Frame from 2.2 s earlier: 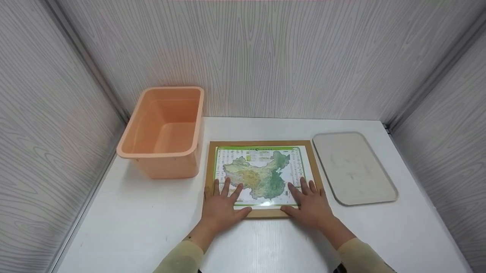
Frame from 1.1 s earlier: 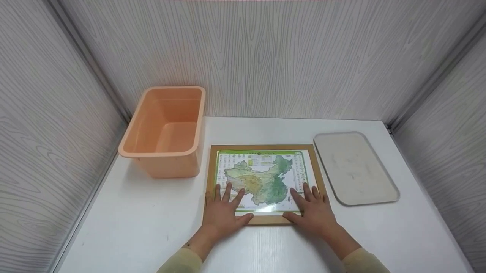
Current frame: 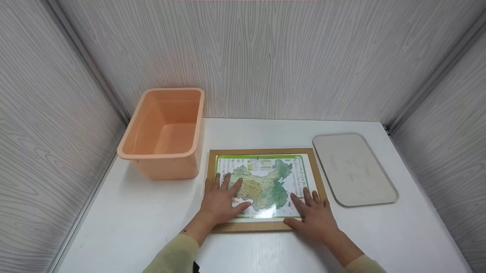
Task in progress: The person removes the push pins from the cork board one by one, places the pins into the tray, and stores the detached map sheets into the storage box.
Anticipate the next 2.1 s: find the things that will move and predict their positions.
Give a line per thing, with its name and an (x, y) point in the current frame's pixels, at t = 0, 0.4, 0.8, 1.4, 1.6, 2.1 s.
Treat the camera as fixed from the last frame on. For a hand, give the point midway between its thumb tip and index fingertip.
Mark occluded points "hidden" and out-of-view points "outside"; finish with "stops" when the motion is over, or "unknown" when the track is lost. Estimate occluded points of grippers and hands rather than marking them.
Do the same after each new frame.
left hand: (242, 187) (241, 176) (241, 175) unknown

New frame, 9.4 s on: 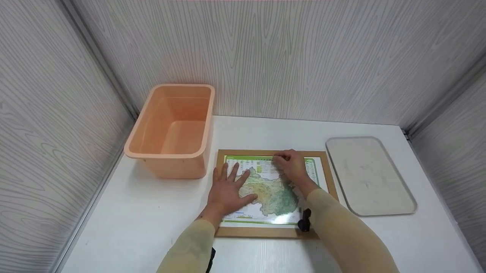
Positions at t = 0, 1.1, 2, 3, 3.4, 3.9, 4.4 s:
small dark push pin: (274, 157) (301, 158) (333, 158) (350, 166) (352, 169) stops
right hand: (270, 152) (297, 153) (329, 154) (347, 162) (349, 164) stops

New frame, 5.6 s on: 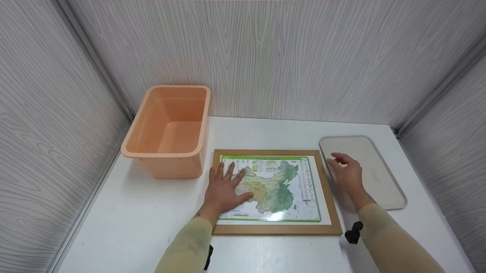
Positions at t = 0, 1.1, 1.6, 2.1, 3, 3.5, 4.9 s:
right hand: (326, 153) (303, 155) stops

